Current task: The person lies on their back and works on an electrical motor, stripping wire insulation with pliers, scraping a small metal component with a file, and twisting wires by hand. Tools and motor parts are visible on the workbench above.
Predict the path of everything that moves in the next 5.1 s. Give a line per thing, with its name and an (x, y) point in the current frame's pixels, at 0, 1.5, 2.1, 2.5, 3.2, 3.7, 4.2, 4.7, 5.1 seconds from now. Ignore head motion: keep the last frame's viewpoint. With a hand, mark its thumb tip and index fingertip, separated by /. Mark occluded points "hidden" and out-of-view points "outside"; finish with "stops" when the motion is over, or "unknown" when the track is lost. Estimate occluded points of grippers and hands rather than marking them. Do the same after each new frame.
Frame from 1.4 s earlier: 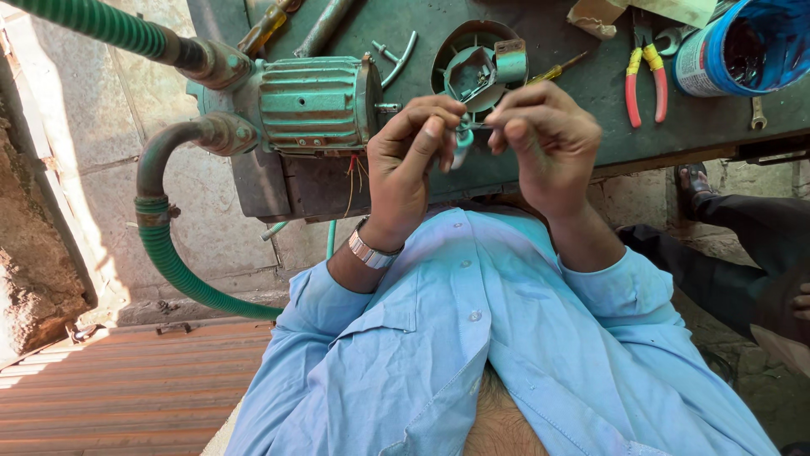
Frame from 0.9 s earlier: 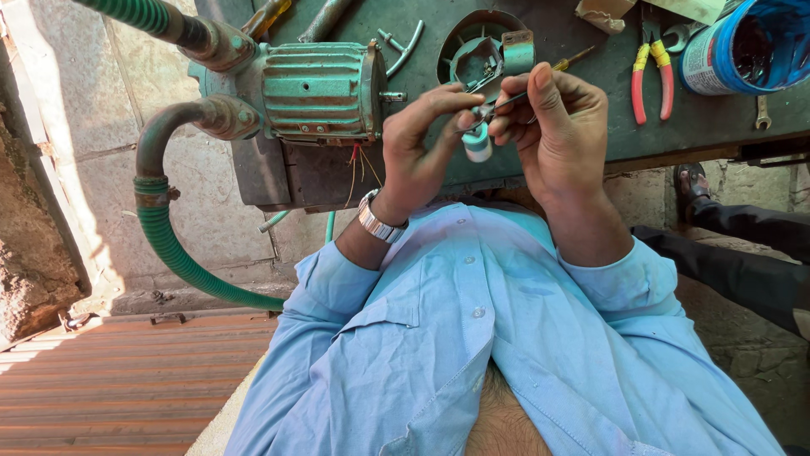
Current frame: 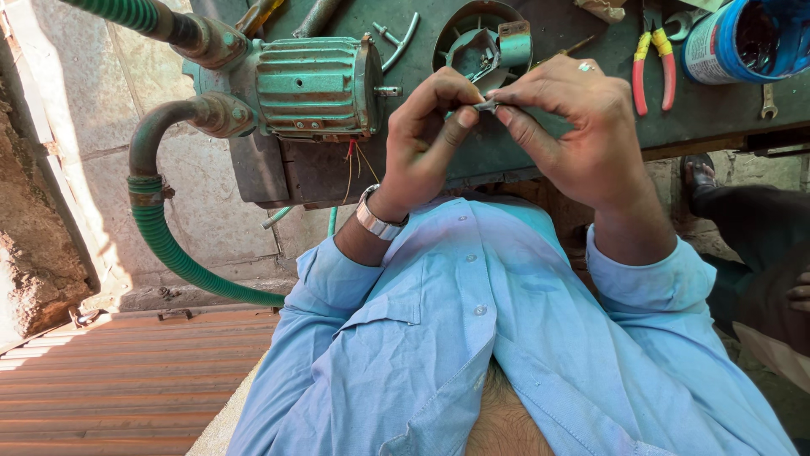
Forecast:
small white cylindrical capacitor with wire leads: hidden hidden (632, 174) (575, 131) (523, 130) (490, 129) (487, 124) (475, 110) (464, 97)
pliers with red and yellow handles: (653, 47) (653, 47) (653, 47) (653, 47) (653, 47) (619, 42) (597, 85) (602, 111) (591, 110)
left hand: (475, 112)/(475, 105) (594, 111)/(598, 107) (628, 140)/(635, 122) (618, 87)/(621, 90) (544, 99)/(536, 99) (502, 79)/(505, 82) (489, 52)/(497, 62) (509, 46)/(516, 59) (521, 82)/(530, 78)
right hand: (499, 113)/(503, 101) (604, 141)/(622, 138) (634, 148)/(648, 143) (638, 131)/(631, 124) (569, 78)/(587, 79) (570, 91)/(603, 53) (596, 101)/(607, 58) (568, 130)/(563, 113) (559, 132)/(550, 92)

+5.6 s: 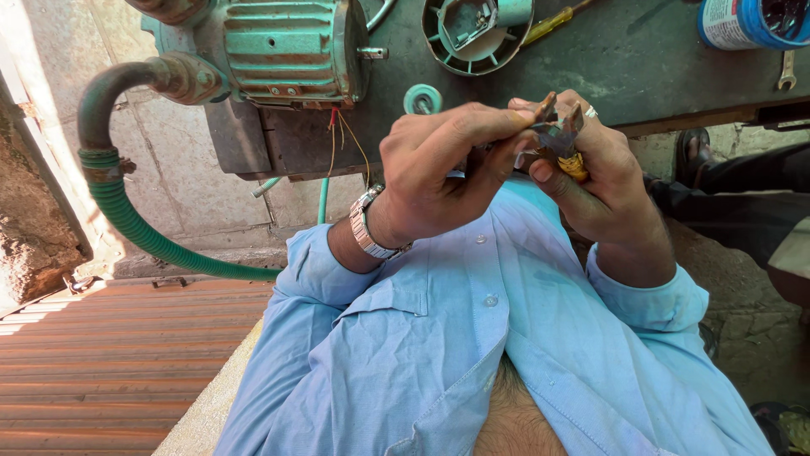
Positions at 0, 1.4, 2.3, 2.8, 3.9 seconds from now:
small white cylindrical capacitor with wire leads: (423, 101) (443, 131) (300, 227) hidden hidden
pliers with red and yellow handles: (564, 149) (609, 75) (639, 14) (634, 53) (634, 53)
left hand: (526, 136)/(525, 114) (396, 31)/(410, 41) (263, 178)/(263, 171) (281, 150)/(282, 152) (310, 132)/(314, 129)
right hand: (531, 172)/(525, 138) (591, 95)/(596, 50) (639, 31)/outside (445, 117)/(440, 110) (363, 116)/(362, 117)

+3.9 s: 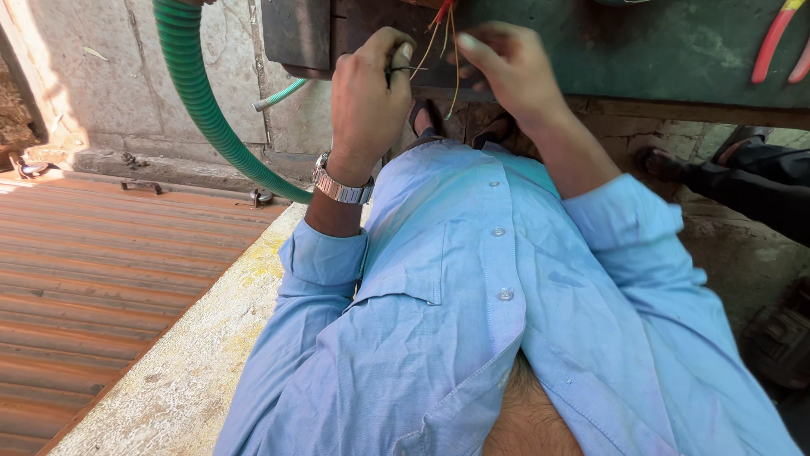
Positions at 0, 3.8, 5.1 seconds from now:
left hand: (406, 48)/(408, 46) (412, 52)/(406, 56) (469, 47)/(469, 34)
right hand: (463, 41)/(454, 42) (543, 27)/(550, 35) (501, 30)/(495, 39)

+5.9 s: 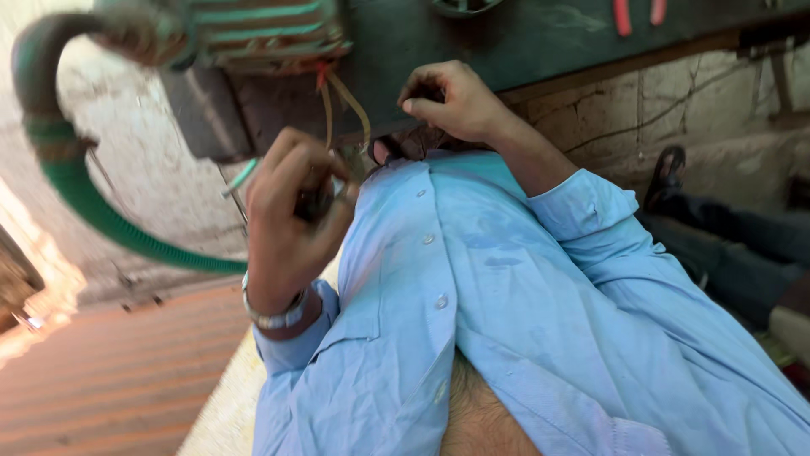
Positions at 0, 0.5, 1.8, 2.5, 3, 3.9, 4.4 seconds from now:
left hand: (348, 186)/(337, 180) (544, 135)/(561, 125) (629, 114)/(621, 112) (616, 118)/(606, 119) (598, 135)/(619, 128) (592, 127)/(576, 140) (595, 133)/(600, 133)
right hand: (406, 106)/(404, 103) (525, 161)/(508, 134) (640, 115)/(640, 120) (627, 131)/(639, 122) (608, 129)/(598, 140) (610, 134)/(618, 138) (616, 131)/(601, 144)

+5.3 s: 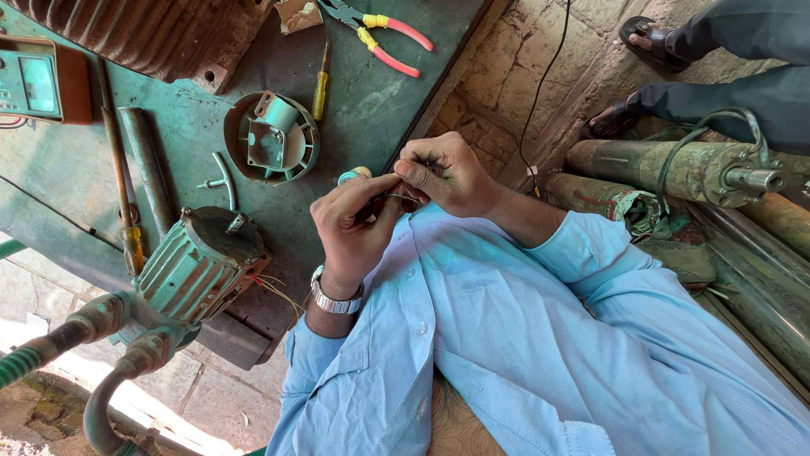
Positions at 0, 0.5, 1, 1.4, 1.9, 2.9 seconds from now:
left hand: (398, 188)/(397, 176) (399, 186)/(397, 177) (400, 188)/(396, 176) (391, 190)/(387, 182) (386, 183)/(381, 178) (369, 180)/(366, 175)
right hand: (401, 168)/(410, 188) (400, 167)/(410, 185) (398, 167)/(411, 180) (394, 166)/(410, 184) (390, 168)/(407, 173) (378, 160)/(384, 168)

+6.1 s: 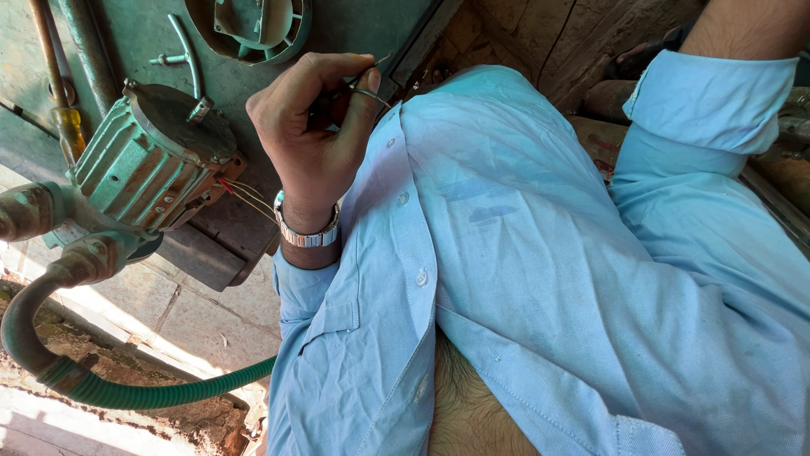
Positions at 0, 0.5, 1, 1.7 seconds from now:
small white cylindrical capacitor with wire leads: hidden hidden (359, 112) (398, 47)
left hand: (371, 68)/(365, 62) (364, 79)/(356, 72) (348, 77)/(343, 85) (210, 95)/(235, 92)

